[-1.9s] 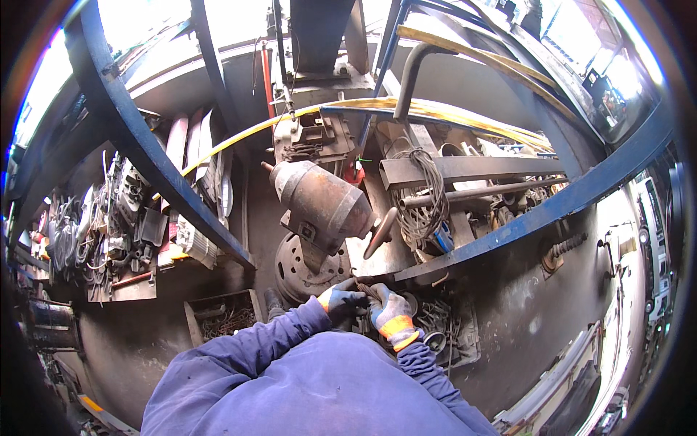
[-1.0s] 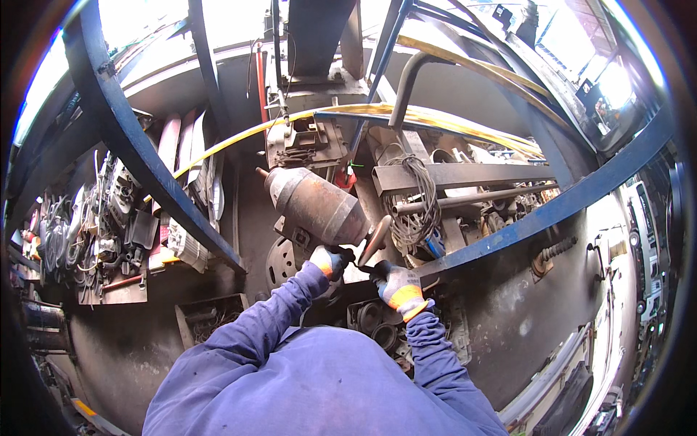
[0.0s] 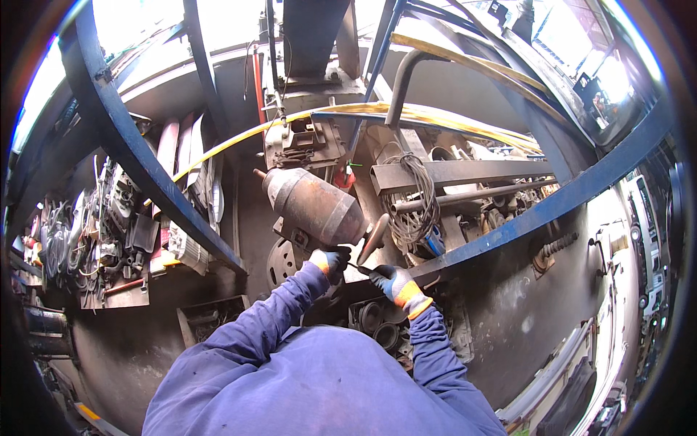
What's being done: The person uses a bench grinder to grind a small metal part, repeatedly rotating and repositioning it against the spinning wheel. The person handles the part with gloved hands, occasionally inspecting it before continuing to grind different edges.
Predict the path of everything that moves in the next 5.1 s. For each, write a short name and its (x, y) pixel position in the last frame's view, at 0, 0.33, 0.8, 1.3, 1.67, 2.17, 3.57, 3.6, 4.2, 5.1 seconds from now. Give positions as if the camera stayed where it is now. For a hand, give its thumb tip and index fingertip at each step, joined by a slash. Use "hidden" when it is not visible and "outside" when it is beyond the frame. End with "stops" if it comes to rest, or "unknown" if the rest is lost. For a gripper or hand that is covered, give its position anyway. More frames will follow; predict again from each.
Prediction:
metal coil spring with hooked ends: (366, 270) (370, 269) (371, 274) (371, 283) (373, 278) (373, 279) (371, 269) (372, 269) (377, 287) (380, 287)
left hand: (349, 249)/(349, 255) (347, 275)/(353, 259) (340, 262)/(341, 260) (356, 286)/(364, 286) (361, 275)/(366, 277) (345, 277)/(355, 278) (347, 269)/(351, 267) (347, 269)/(352, 266) (361, 279)/(369, 285) (367, 276)/(372, 279)
right hand: (371, 277)/(372, 273) (374, 276)/(375, 271) (377, 282)/(383, 272) (376, 289)/(381, 282) (376, 285)/(382, 280) (377, 286)/(383, 276) (385, 275)/(384, 268) (386, 275)/(385, 267) (390, 299)/(386, 283) (389, 296)/(387, 285)

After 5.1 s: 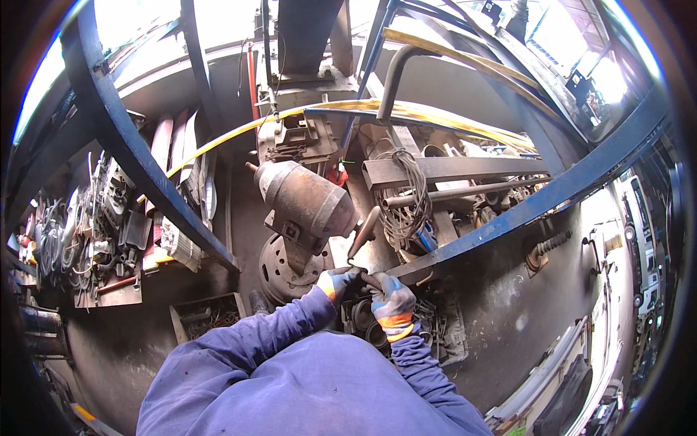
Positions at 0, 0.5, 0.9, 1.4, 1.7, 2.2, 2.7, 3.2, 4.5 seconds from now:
metal coil spring with hooked ends: (371, 280) (364, 294) (361, 283) (361, 262) (361, 261) (360, 267) (360, 276) (361, 265) (364, 272)
left hand: (358, 270)/(363, 272) (348, 287)/(359, 282) (335, 276)/(337, 266) (337, 254)/(340, 249) (338, 250)/(341, 248) (327, 268)/(334, 252) (327, 264)/(330, 264) (336, 253)/(336, 261) (354, 275)/(359, 273)
right hand: (381, 289)/(378, 278) (363, 303)/(371, 288) (365, 292)/(368, 279) (368, 270)/(370, 262) (370, 269)/(369, 263) (371, 276)/(371, 265) (376, 288)/(371, 274) (372, 278)/(373, 266) (365, 277)/(375, 272)

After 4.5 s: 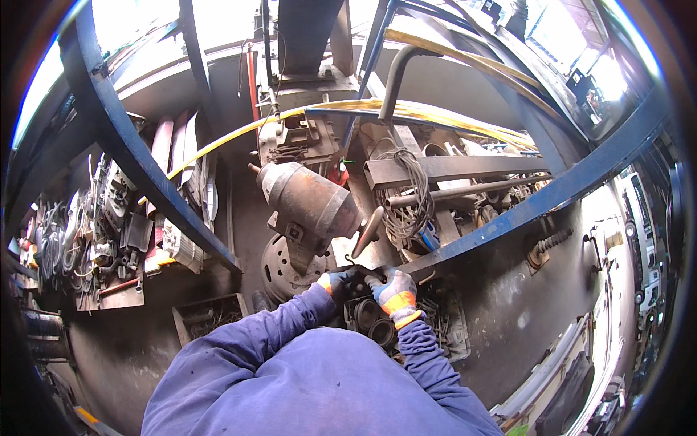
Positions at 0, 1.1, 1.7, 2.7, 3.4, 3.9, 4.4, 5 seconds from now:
metal coil spring with hooked ends: (368, 272) (369, 274) (363, 285) (370, 263) (359, 288) (362, 291) (351, 283) (344, 260)
left hand: (358, 275)/(363, 273) (358, 284)/(366, 277) (343, 281)/(352, 278) (345, 258)/(343, 266) (325, 285)/(328, 287) (343, 302)/(347, 290) (337, 291)/(340, 281) (340, 265)/(338, 267)
right hand: (369, 278)/(379, 272) (374, 286)/(379, 275) (373, 296)/(374, 283) (374, 271)/(380, 266) (361, 297)/(368, 283) (367, 291)/(364, 278) (360, 281)/(355, 281) (365, 260)/(361, 266)

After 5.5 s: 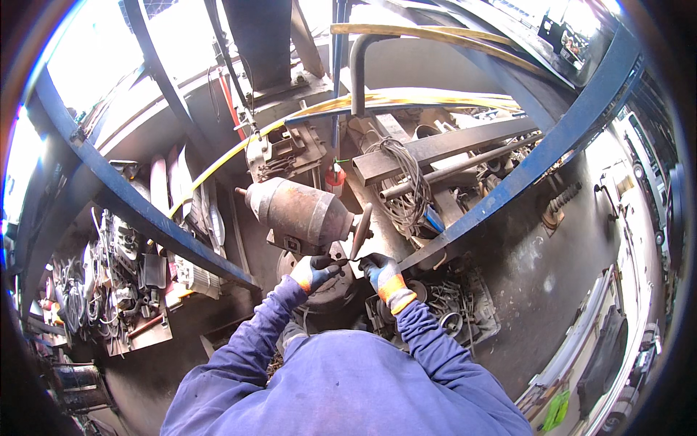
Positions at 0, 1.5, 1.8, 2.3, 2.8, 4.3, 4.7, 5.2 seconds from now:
metal coil spring with hooked ends: (342, 262) (362, 286) (363, 273) (366, 262) (368, 261) (369, 259) (367, 288) (373, 281)
left hand: (339, 269)/(341, 266) (344, 283)/(344, 281) (337, 266)/(341, 270) (337, 251)/(340, 258) (340, 251)/(340, 259) (338, 251)/(341, 250) (349, 286)/(357, 285) (361, 272)/(364, 272)
right hand: (363, 261)/(361, 265) (362, 290)/(366, 282) (366, 280)/(367, 274) (377, 269)/(378, 268) (378, 266)/(379, 265) (381, 262)/(383, 268) (378, 295)/(377, 299) (382, 284)/(380, 296)

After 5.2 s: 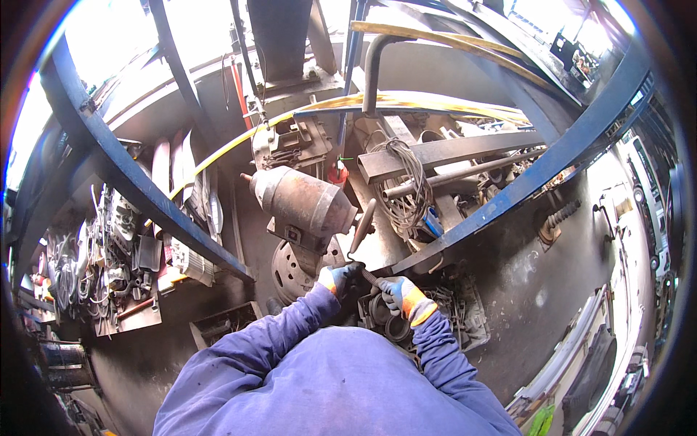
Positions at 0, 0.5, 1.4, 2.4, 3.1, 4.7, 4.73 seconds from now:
metal coil spring with hooked ends: (370, 278) (371, 277) (349, 300) (290, 271) (287, 269) (222, 287) (218, 288)
left hand: (359, 268)/(362, 268) (360, 270)/(362, 269) (330, 288)/(338, 284) (248, 272)/(253, 261) (254, 270)/(257, 250) (192, 269)/(206, 266) (189, 272)/(203, 268)
right hand: (379, 281)/(375, 293) (377, 280)/(372, 291) (362, 309)/(358, 306) (329, 306)/(327, 284) (320, 300)/(315, 299) (230, 306)/(233, 304) (228, 306)/(229, 306)

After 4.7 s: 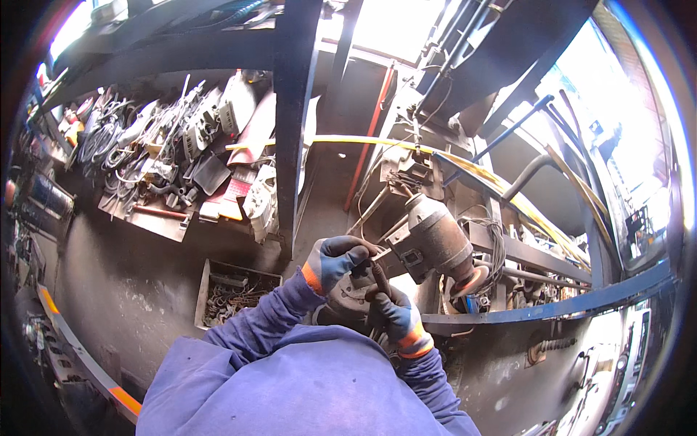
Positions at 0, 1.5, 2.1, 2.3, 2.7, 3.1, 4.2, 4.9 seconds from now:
metal coil spring with hooked ends: (380, 277) (378, 299) (365, 298) (355, 278) (345, 277) (362, 301) (419, 347) (403, 335)
left hand: (363, 249)/(372, 251) (347, 249)/(375, 264) (345, 254)/(368, 263) (330, 235)/(352, 244) (318, 233)/(339, 241) (338, 260)/(357, 268) (413, 335)/(412, 334) (358, 282)/(360, 285)
right hand: (380, 296)/(369, 295) (386, 308)/(370, 311) (376, 313)/(355, 308) (399, 301)/(360, 299) (399, 299)/(356, 297) (369, 310)/(361, 299) (421, 357)/(414, 354) (405, 337)/(403, 337)

